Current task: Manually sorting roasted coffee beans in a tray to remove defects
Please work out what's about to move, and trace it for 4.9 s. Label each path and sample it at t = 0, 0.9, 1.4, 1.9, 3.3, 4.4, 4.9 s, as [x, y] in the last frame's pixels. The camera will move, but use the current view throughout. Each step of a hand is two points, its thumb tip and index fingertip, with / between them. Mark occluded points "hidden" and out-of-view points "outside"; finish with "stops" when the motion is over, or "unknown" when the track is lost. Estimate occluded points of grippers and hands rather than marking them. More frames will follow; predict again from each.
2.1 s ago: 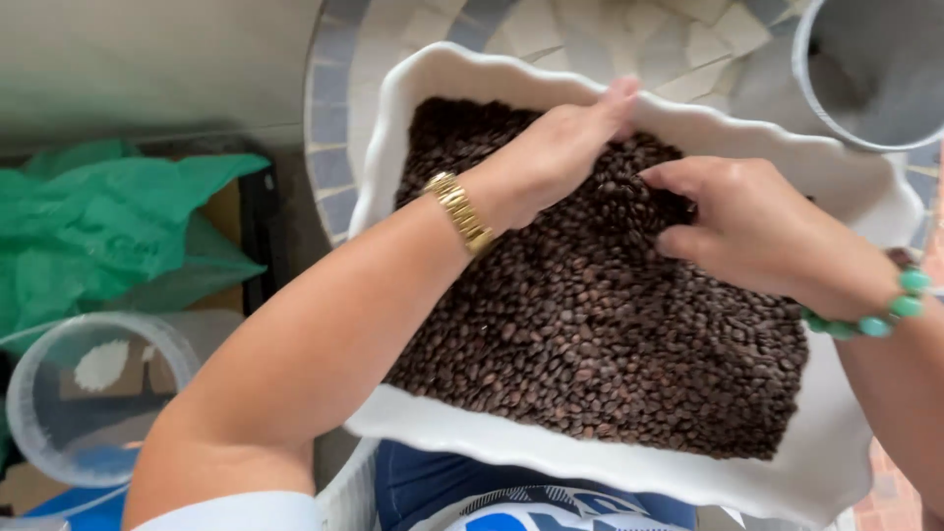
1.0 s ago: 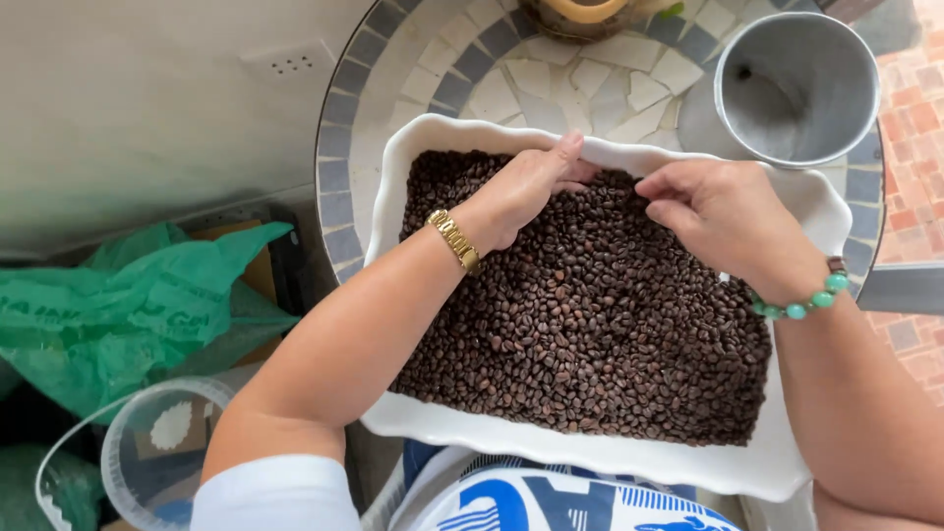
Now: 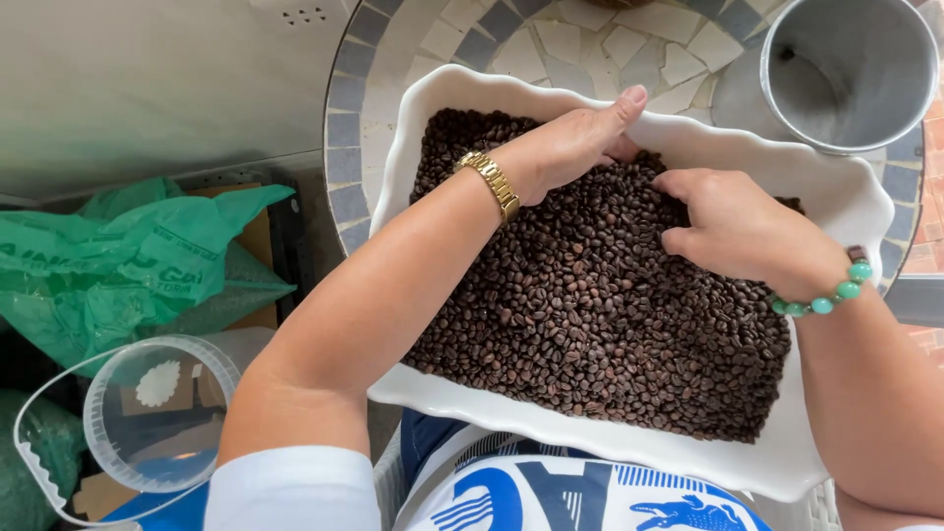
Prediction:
dark coffee bean: hidden hidden hidden hidden hidden [738, 178] [840, 97]
left hand: [636, 92]/[638, 149] [669, 141]/[652, 164] [671, 101]/[648, 150] [667, 84]/[638, 159] [662, 86]/[623, 150] [665, 81]/[673, 129] [667, 80]/[664, 135]
right hand: [673, 237]/[659, 201] [736, 299]/[745, 225] [670, 290]/[674, 260] [734, 219]/[717, 199] [701, 204]/[697, 187] [740, 178]/[735, 186] [862, 97]/[854, 104]

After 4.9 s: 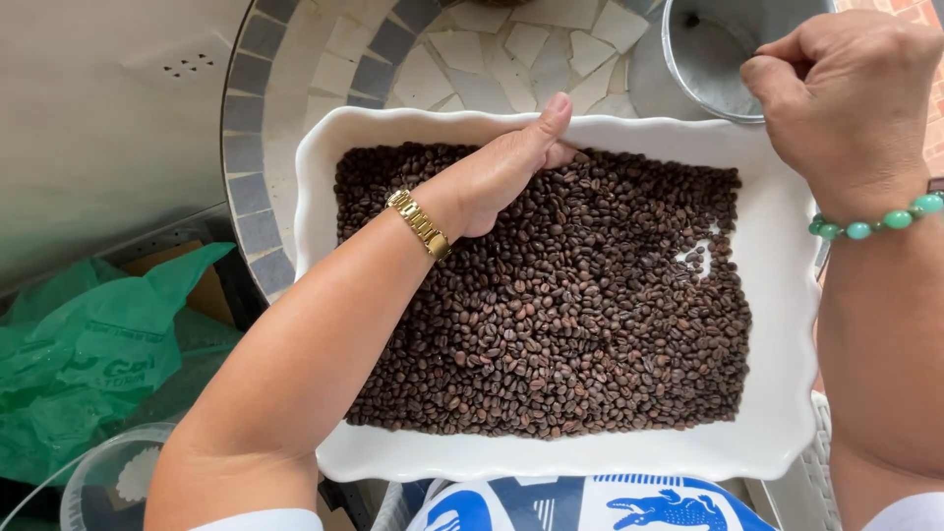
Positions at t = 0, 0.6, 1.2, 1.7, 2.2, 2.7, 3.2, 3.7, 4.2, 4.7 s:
dark coffee bean: [743, 65] hidden hidden hidden hidden hidden hidden [728, 51] stops
dark coffee bean: hidden hidden hidden hidden hidden [595, 194] [720, 78] [692, 77] stops
left hand: [556, 97]/[580, 134] [553, 102]/[579, 127] [554, 104]/[578, 131] [555, 101]/[577, 128] [558, 99]/[583, 144] [564, 101]/[590, 160] [563, 105]/[576, 136] [628, 166]/[602, 175] [584, 118]/[573, 155] [559, 109]/[574, 135]
right hand: [765, 58]/[760, 66] [669, 143]/[670, 139] [694, 137]/[688, 136] [653, 232]/[649, 175] [616, 194]/[599, 178] [609, 194]/[598, 185] [748, 67]/[725, 81] [719, 203]/[722, 185] [613, 283]/[558, 187] [664, 280]/[661, 222]

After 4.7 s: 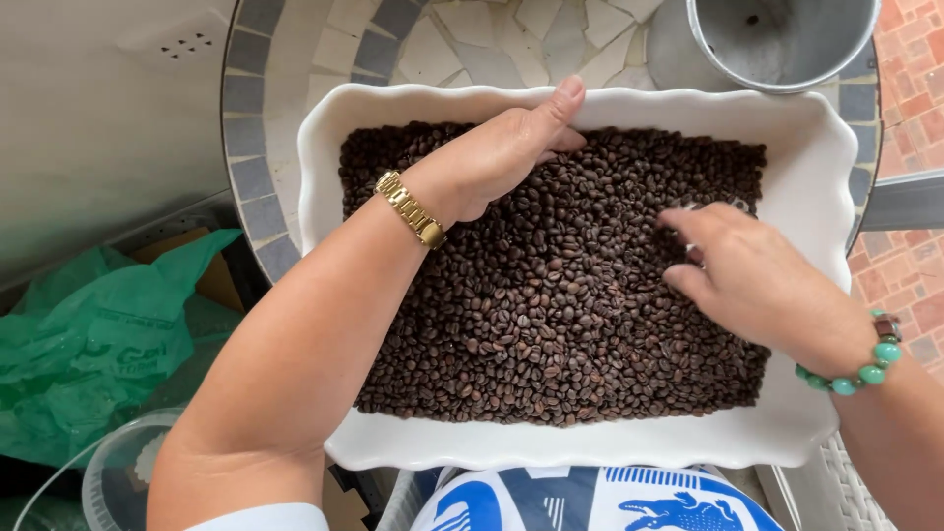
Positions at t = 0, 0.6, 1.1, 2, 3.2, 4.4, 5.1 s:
left hand: [574, 86]/[588, 114] [625, 148]/[557, 205] [594, 130]/[543, 199] [572, 119]/[588, 166] [577, 125]/[591, 171] [586, 125]/[591, 167] [585, 127]/[587, 164]
right hand: [680, 266]/[678, 204] [642, 246]/[633, 234] [609, 240]/[588, 202] [626, 253]/[600, 230] [700, 366]/[686, 290] [739, 206]/[735, 202] [715, 199]/[740, 236]

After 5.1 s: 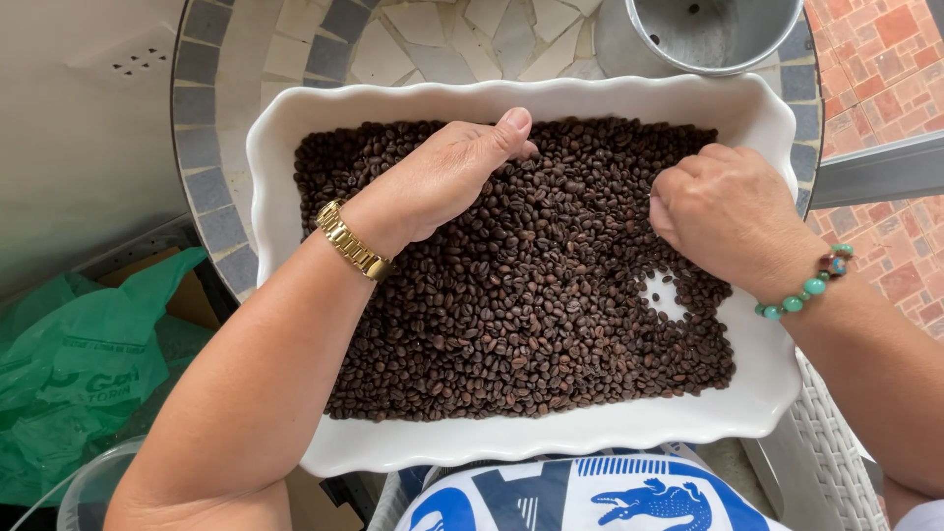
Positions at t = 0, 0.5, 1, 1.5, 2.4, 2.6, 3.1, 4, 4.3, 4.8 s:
dark coffee bean: hidden hidden hidden hidden hidden [615, 209] [641, 183] [704, 16] [707, 8] [707, 8]
left hand: [520, 116]/[537, 155] [523, 117]/[538, 155] [526, 123]/[536, 152] [547, 165]/[541, 154] [541, 255]/[541, 225] [531, 248]/[540, 219] [521, 220]/[520, 218] [520, 215]/[515, 220] [521, 215]/[508, 221] [570, 271]/[537, 270]
right hand: [667, 183]/[694, 218] [701, 191]/[695, 206] [703, 215]/[688, 227] [676, 205]/[696, 228] [627, 218]/[616, 199] [619, 216]/[622, 210] [654, 175]/[657, 183] [718, 2]/[724, 28] [721, 86]/[709, 87] [592, 280]/[575, 241]

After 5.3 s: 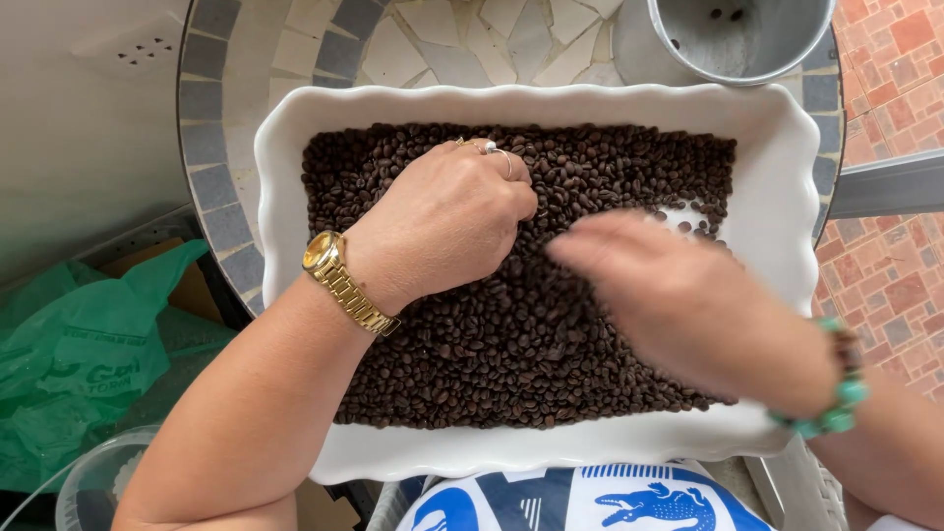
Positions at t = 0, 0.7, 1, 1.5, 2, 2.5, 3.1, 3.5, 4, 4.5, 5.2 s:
left hand: [495, 215]/[496, 231] [577, 269]/[551, 289] [553, 272]/[534, 294] [555, 273]/[525, 290] [546, 279]/[522, 280] [534, 273]/[521, 268] [532, 276]/[527, 262] [529, 271]/[528, 261] [519, 267]/[508, 251] [506, 251]/[488, 240] [502, 205]/[501, 217]
right hand: [643, 266]/[557, 246] [640, 206]/[621, 193] [619, 216]/[613, 194] [623, 209]/[616, 204] [638, 195]/[633, 192] [721, 34]/[724, 22] [596, 256]/[573, 231] [578, 256]/[571, 237] [611, 260]/[600, 252] [621, 243]/[607, 193] [575, 214]/[560, 192]

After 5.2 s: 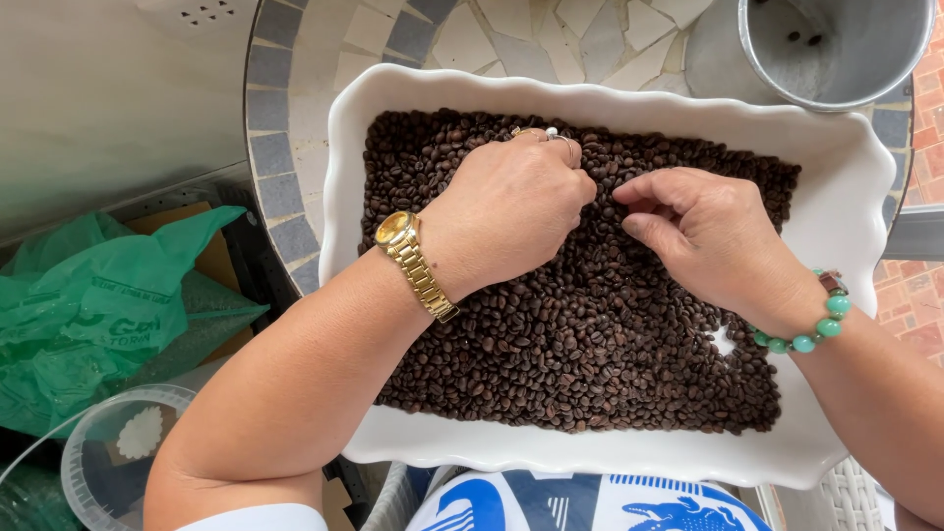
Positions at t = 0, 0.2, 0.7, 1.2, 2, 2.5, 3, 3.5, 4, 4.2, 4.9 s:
left hand: [561, 204]/[558, 215] [550, 203]/[555, 211] [562, 200]/[551, 211] [558, 174]/[558, 175] [557, 147]/[578, 149] [558, 155]/[569, 157] [554, 154]/[570, 146] [574, 152]/[613, 166] [614, 306]/[596, 295] [601, 296]/[577, 290] [561, 265]/[558, 266]
right hand: [631, 221]/[618, 197] [634, 219]/[617, 201] [740, 198]/[719, 155] [668, 246]/[663, 174] [709, 307]/[713, 219] [672, 396]/[669, 304] [628, 332]/[568, 245] [732, 208]/[720, 208] [720, 216]/[709, 210] [711, 214]/[707, 214] [855, 46]/[853, 77]

